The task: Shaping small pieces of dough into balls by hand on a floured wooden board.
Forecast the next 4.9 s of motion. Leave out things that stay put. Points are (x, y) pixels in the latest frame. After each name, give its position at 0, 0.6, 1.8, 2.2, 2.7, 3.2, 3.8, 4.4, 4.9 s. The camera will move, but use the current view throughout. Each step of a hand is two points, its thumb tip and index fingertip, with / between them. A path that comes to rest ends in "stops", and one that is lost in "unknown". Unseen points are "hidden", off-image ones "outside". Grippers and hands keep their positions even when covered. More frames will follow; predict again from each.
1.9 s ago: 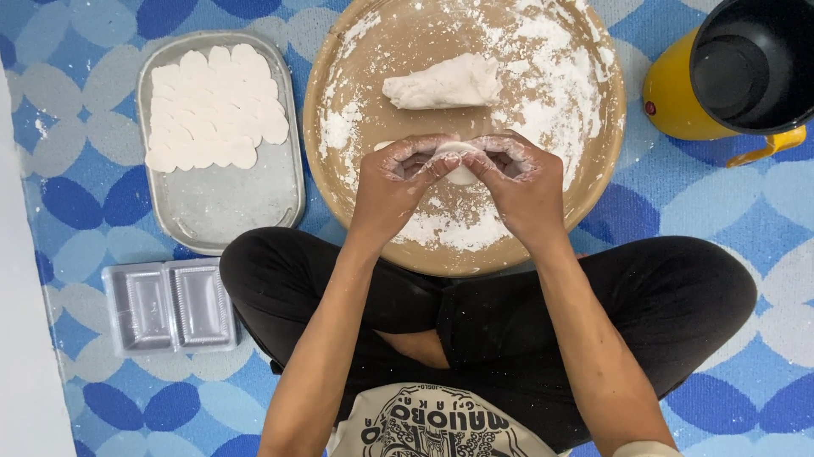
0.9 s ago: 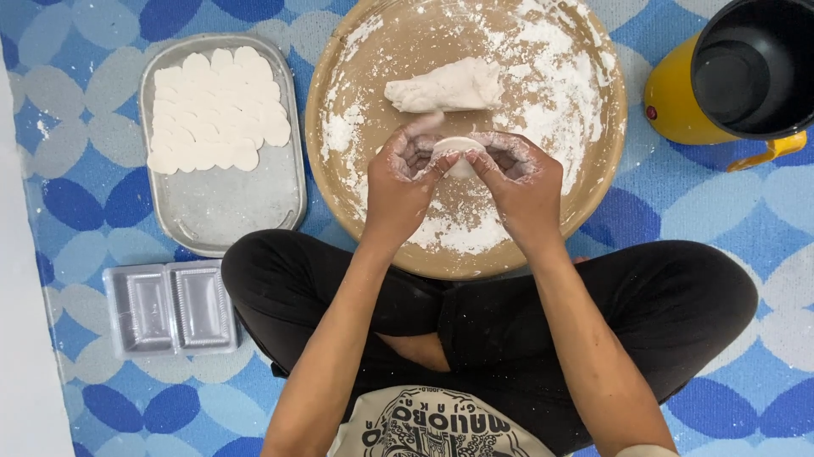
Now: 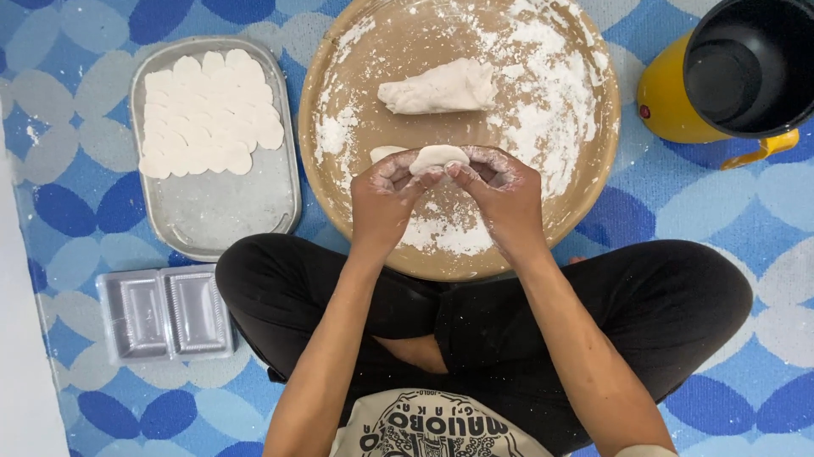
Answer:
flat white dough disc: (439, 160) (445, 170) (448, 153) (445, 164) (451, 161) (450, 158) (441, 169) (260, 144) (258, 171)
left hand: (435, 177)/(426, 156) (435, 170)/(432, 157) (444, 173)/(432, 125) (436, 159)/(427, 131) (438, 162)/(431, 123) (448, 172)/(433, 131) (442, 179)/(436, 154) (258, 154)/(253, 145) (256, 173)/(251, 167)
right hand: (452, 175)/(461, 159) (453, 172)/(459, 158) (465, 165)/(479, 131) (467, 166)/(475, 146) (457, 165)/(467, 140) (473, 154)/(473, 123) (540, 131)/(533, 126) (528, 146)/(515, 133) (526, 149)/(516, 136)

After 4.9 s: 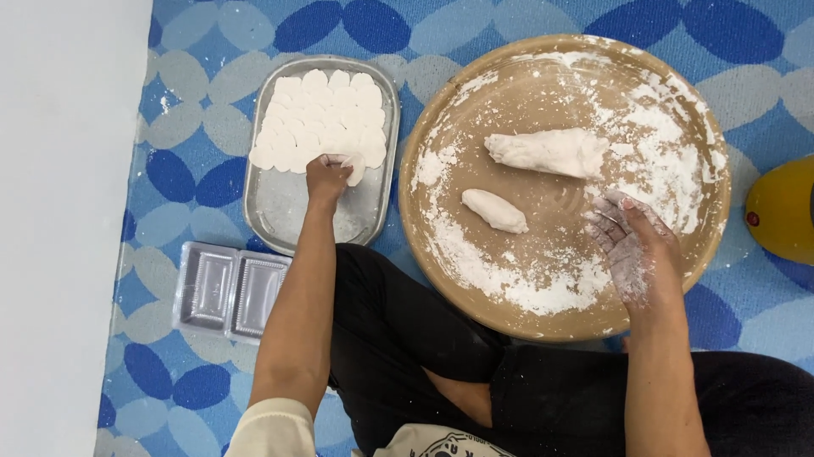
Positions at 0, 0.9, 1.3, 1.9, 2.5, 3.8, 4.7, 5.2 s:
flat white dough disc: (351, 169) (359, 172) (375, 147) (372, 163) stops
small white dough log: (495, 211) (495, 211) (495, 211) (515, 201) (512, 203) (506, 205) (510, 201) (518, 206)
small white dough piece: hidden hidden hidden hidden hidden (535, 225) (549, 212) (545, 214)
left hand: (349, 170)/(346, 164) (356, 171)/(352, 165) (365, 152)/(361, 137) (505, 226)/(523, 204) (506, 218)/(523, 204) (509, 219)/(521, 203) (538, 229)/(548, 205) (550, 226)/(543, 196)
right hand: (631, 211)/(621, 197) (626, 208)/(614, 195) (579, 212)/(579, 205) (520, 232)/(534, 208) (510, 234)/(528, 210) (527, 236)/(537, 223) (541, 222)/(554, 210) (555, 219)/(560, 210)

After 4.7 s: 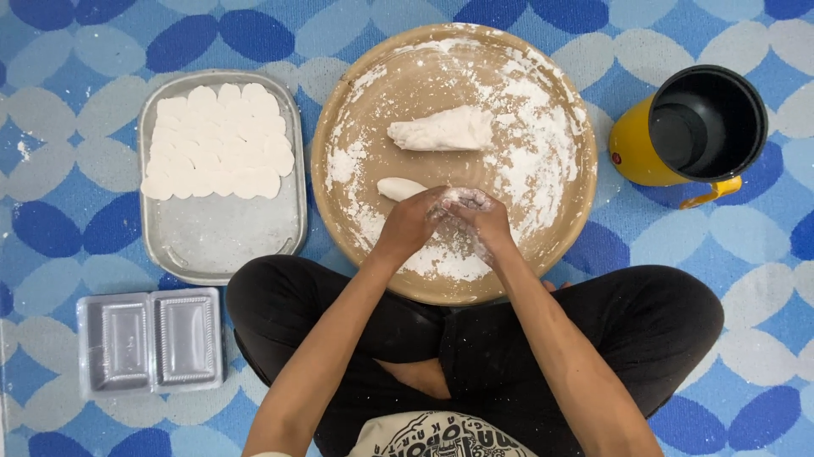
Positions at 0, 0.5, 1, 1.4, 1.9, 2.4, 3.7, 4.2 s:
small white dough piece: (452, 198) (448, 200) (452, 196) (480, 184) (475, 183) (478, 179) (449, 200) (463, 197)
left hand: (445, 215)/(448, 191) (454, 209)/(442, 184) (447, 202)/(444, 187) (430, 189)/(425, 175) (431, 205)/(433, 191) (442, 221)/(435, 191) (428, 222)/(437, 201) (434, 227)/(432, 197)
right hand: (447, 208)/(456, 195) (457, 202)/(460, 194) (456, 195)/(460, 190) (484, 180)/(487, 177) (482, 178)/(482, 177) (495, 168)/(487, 170) (438, 207)/(443, 194) (471, 186)/(468, 188)

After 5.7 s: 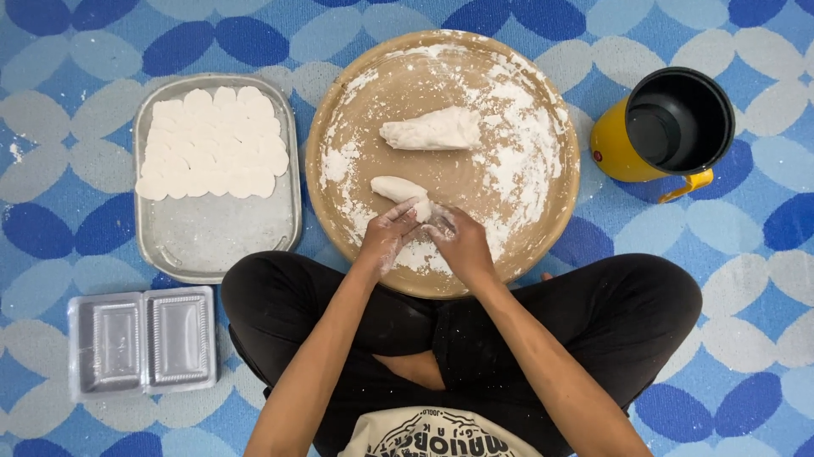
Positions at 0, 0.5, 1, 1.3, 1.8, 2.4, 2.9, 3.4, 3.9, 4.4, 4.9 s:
small white dough piece: (422, 209) (423, 220) (420, 224) (419, 222) (488, 208) (397, 193) (414, 193) (430, 212) (420, 212) (421, 220) (425, 220)
left hand: (414, 217)/(413, 203) (418, 219)/(420, 211) (417, 219)/(415, 202) (417, 213)/(414, 196) (415, 212)/(411, 201) (392, 169)/(406, 171) (407, 191)/(410, 177) (415, 212)/(416, 195) (414, 210)/(417, 205) (414, 216)/(414, 215) (419, 216)/(419, 213)
right hand: (429, 232)/(436, 210) (427, 233)/(427, 201) (421, 233)/(426, 195) (416, 236)/(422, 195) (499, 186)/(486, 206) (492, 182)/(437, 195) (453, 200)/(449, 188) (426, 229)/(434, 200) (416, 235)/(422, 199) (423, 227)/(420, 206) (421, 238)/(426, 203)

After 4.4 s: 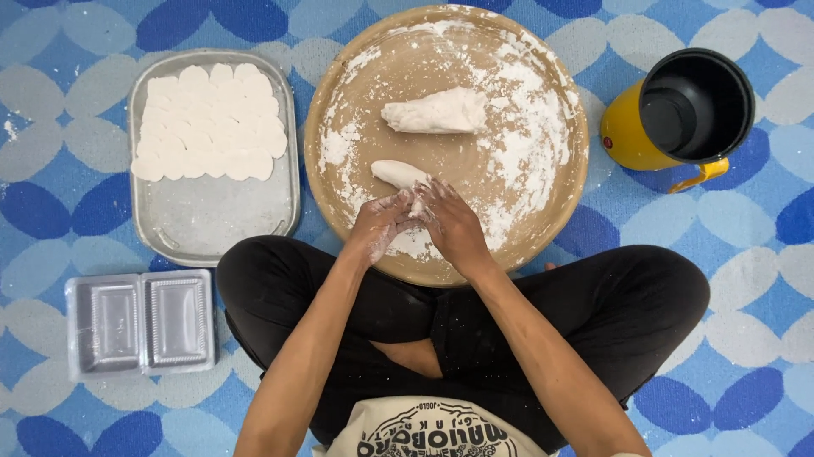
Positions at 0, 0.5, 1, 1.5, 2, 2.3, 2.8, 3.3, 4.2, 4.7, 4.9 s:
left hand: (411, 202)/(411, 200) (416, 202)/(416, 198) (420, 209)/(417, 193) (419, 212)/(413, 195) (420, 213)/(415, 203) (430, 215)/(418, 190) (430, 220)/(419, 195) (424, 209)/(414, 193) (424, 215)/(421, 208) (426, 208)/(422, 204) (428, 215)/(422, 206)
right hand: (419, 213)/(416, 192) (417, 225)/(423, 188) (417, 223)/(425, 204) (432, 224)/(433, 193) (436, 216)/(436, 203) (431, 205)/(436, 198) (425, 214)/(430, 198) (427, 210)/(430, 201) (431, 210)/(433, 202) stops

